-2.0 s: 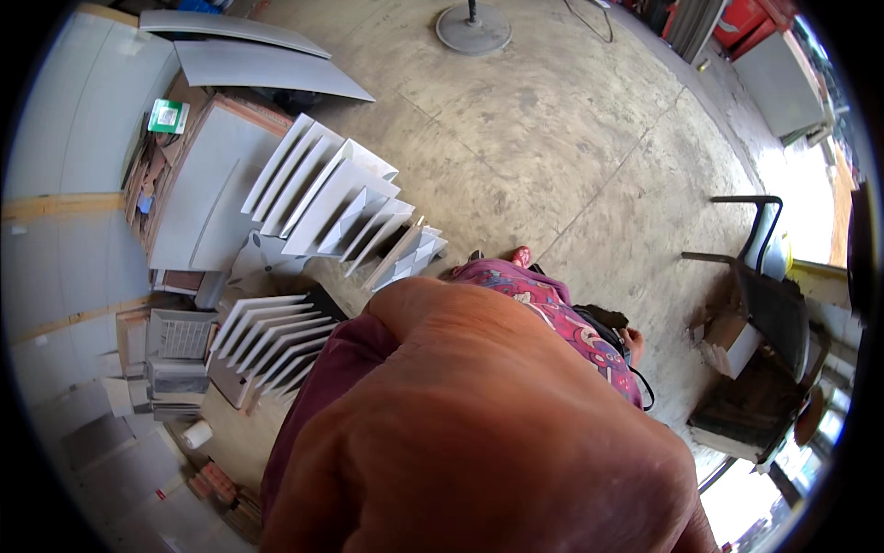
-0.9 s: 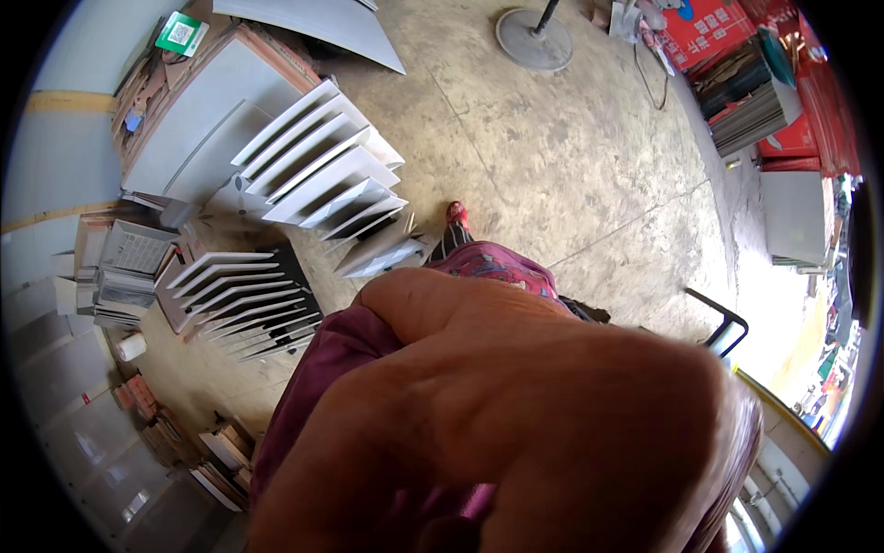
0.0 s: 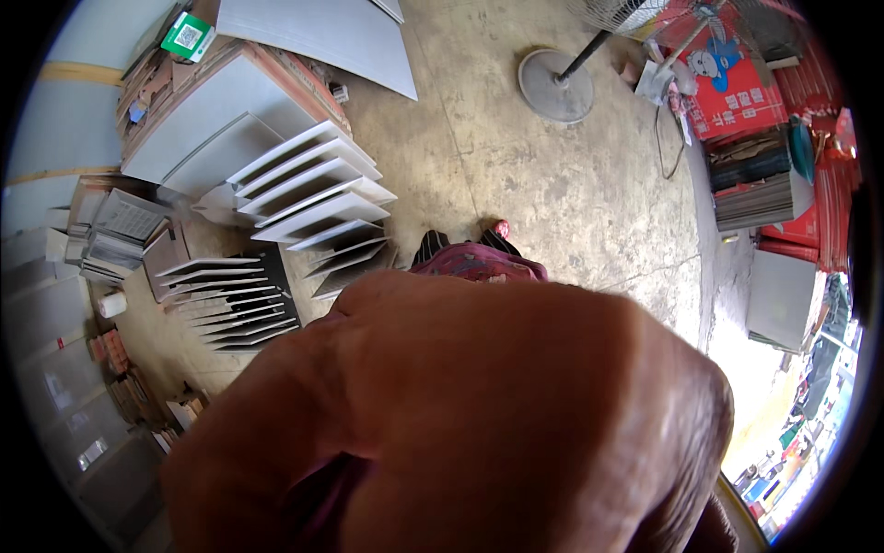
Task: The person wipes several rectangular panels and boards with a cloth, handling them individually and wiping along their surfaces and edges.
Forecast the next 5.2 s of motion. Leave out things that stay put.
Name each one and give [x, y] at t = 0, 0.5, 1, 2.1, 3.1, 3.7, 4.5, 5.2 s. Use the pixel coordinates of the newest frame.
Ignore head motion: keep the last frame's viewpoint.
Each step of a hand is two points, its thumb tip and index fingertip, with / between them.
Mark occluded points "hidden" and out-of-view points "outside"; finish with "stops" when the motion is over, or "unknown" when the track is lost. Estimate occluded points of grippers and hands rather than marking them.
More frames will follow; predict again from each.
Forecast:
gray-brown cloth: [588, 280] [612, 244] [600, 243] [593, 219] [492, 47] [436, 13] outside outside
left hand: outside [696, 544]/[661, 477] [786, 449]/[719, 415] [398, 118]/[402, 132] [423, 66]/[415, 63] [425, 39]/[429, 24] [271, 10]/[269, 12] [219, 14]/[204, 14]
right hand: [607, 310]/[608, 311] [632, 264]/[634, 264] [623, 251]/[623, 251] [611, 223]/[615, 231] [524, 49]/[528, 49] outside outside outside

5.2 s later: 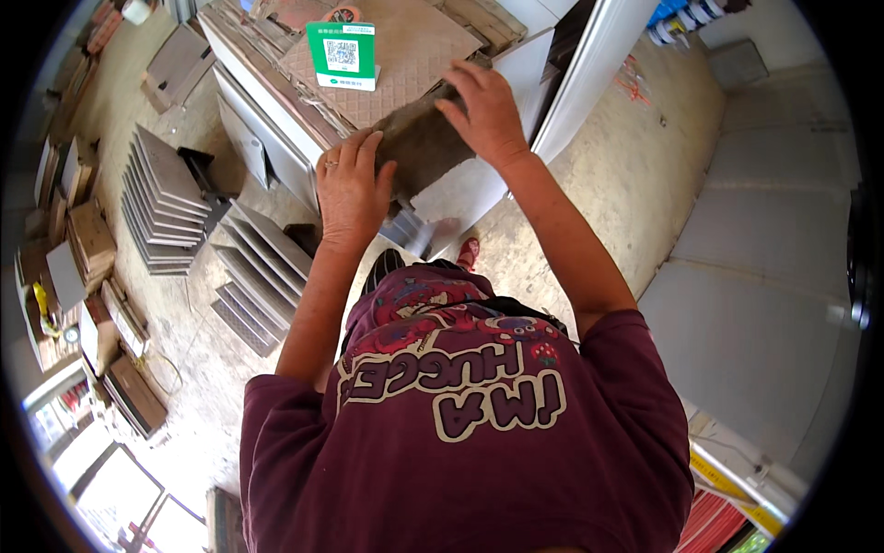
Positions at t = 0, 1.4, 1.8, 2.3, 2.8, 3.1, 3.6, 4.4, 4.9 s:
gray-brown cloth: [421, 141] [422, 143] [412, 154] [437, 140] [439, 136] stops
left hand: [381, 160]/[374, 131] [354, 191]/[355, 195] [308, 193]/[309, 193] [346, 163]/[325, 147] [383, 163]/[364, 129] [379, 162]/[360, 131] [382, 159]/[359, 130] [368, 169]/[341, 133] [379, 171]/[342, 133]
right hand: [449, 101]/[455, 68] [483, 80]/[491, 67] [479, 84]/[485, 79] [499, 60]/[502, 36] [478, 85]/[479, 50] [479, 88]/[478, 50] [480, 87]/[477, 47] [481, 91]/[471, 46] [488, 88]/[470, 50]

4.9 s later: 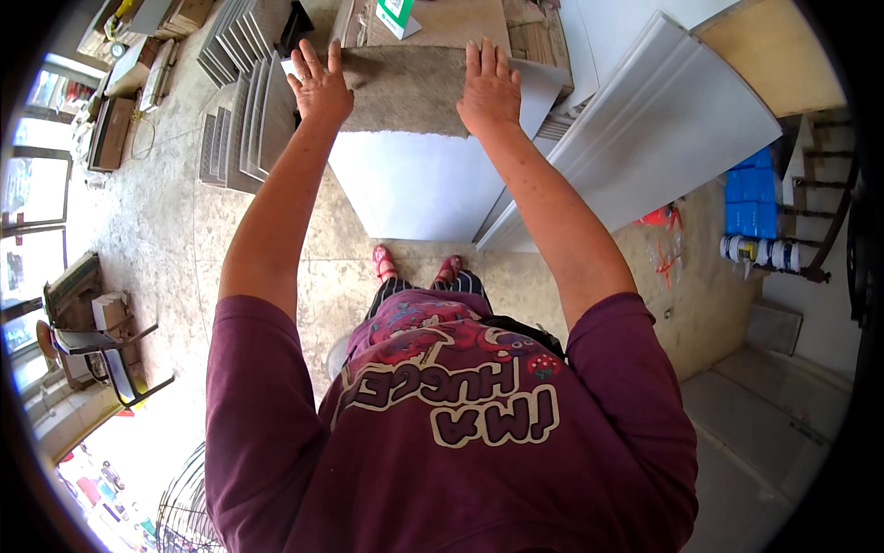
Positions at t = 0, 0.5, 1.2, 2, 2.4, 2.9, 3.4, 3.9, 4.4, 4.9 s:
gray-brown cloth: [403, 91] [399, 90] [415, 89] [472, 93] [467, 94] [452, 92] [461, 95] [449, 90] [394, 77] [367, 87]
right hand: [472, 87]/[475, 44] [470, 85]/[471, 42] [485, 90]/[480, 51] [533, 100]/[536, 60] [528, 103]/[537, 61] [528, 93]/[544, 61] [538, 97]/[559, 99] [537, 91]/[544, 95] [489, 55]/[499, 55] [447, 83]/[459, 81]

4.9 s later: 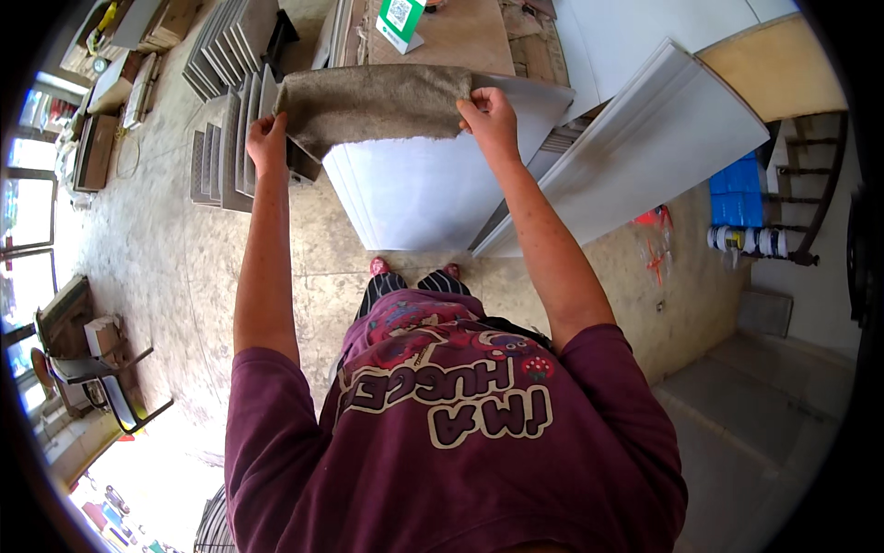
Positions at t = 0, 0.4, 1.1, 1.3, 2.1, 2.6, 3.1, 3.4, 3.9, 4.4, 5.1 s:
gray-brown cloth: [376, 105] [376, 110] [377, 131] [378, 139] [472, 111] [433, 147] [374, 132] [395, 170] [416, 194] [430, 209] [393, 220]
left hand: [281, 113]/[275, 116] [275, 107]/[272, 110] [245, 109]/[239, 108] [266, 109]/[258, 107] [380, 93]/[382, 82] [350, 132]/[349, 119] [283, 134]/[283, 123] [323, 169]/[319, 161] [342, 198]/[342, 190] [432, 214]/[442, 196] [359, 214]/[363, 205]
right hand: [460, 102]/[470, 100] [469, 112]/[479, 110] [504, 111]/[515, 105] [492, 109]/[499, 101] [561, 111]/[567, 96] [512, 136]/[517, 125] [459, 111]/[455, 98] [466, 158]/[465, 149] [488, 169]/[489, 159] [443, 213]/[439, 206] [436, 231]/[438, 223]

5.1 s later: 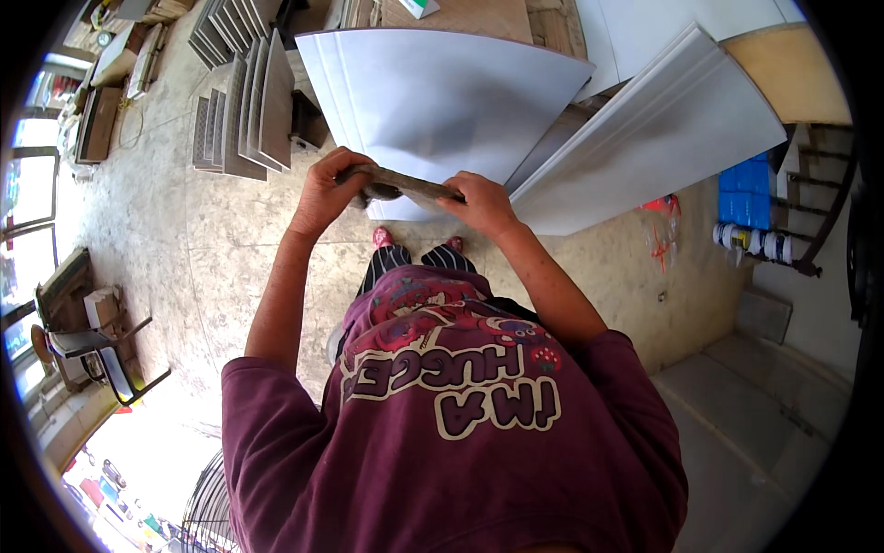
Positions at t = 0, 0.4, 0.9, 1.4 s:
gray-brown cloth: [401, 184] [393, 157] [380, 66] [388, 68]
left hand: [366, 176]/[371, 167] [333, 138]/[333, 129] [313, 20]/[322, 10] [326, 24]/[318, 19]
right hand: [445, 199]/[448, 191] [452, 147]/[461, 138] [464, 32]/[474, 27] [472, 30]/[485, 27]

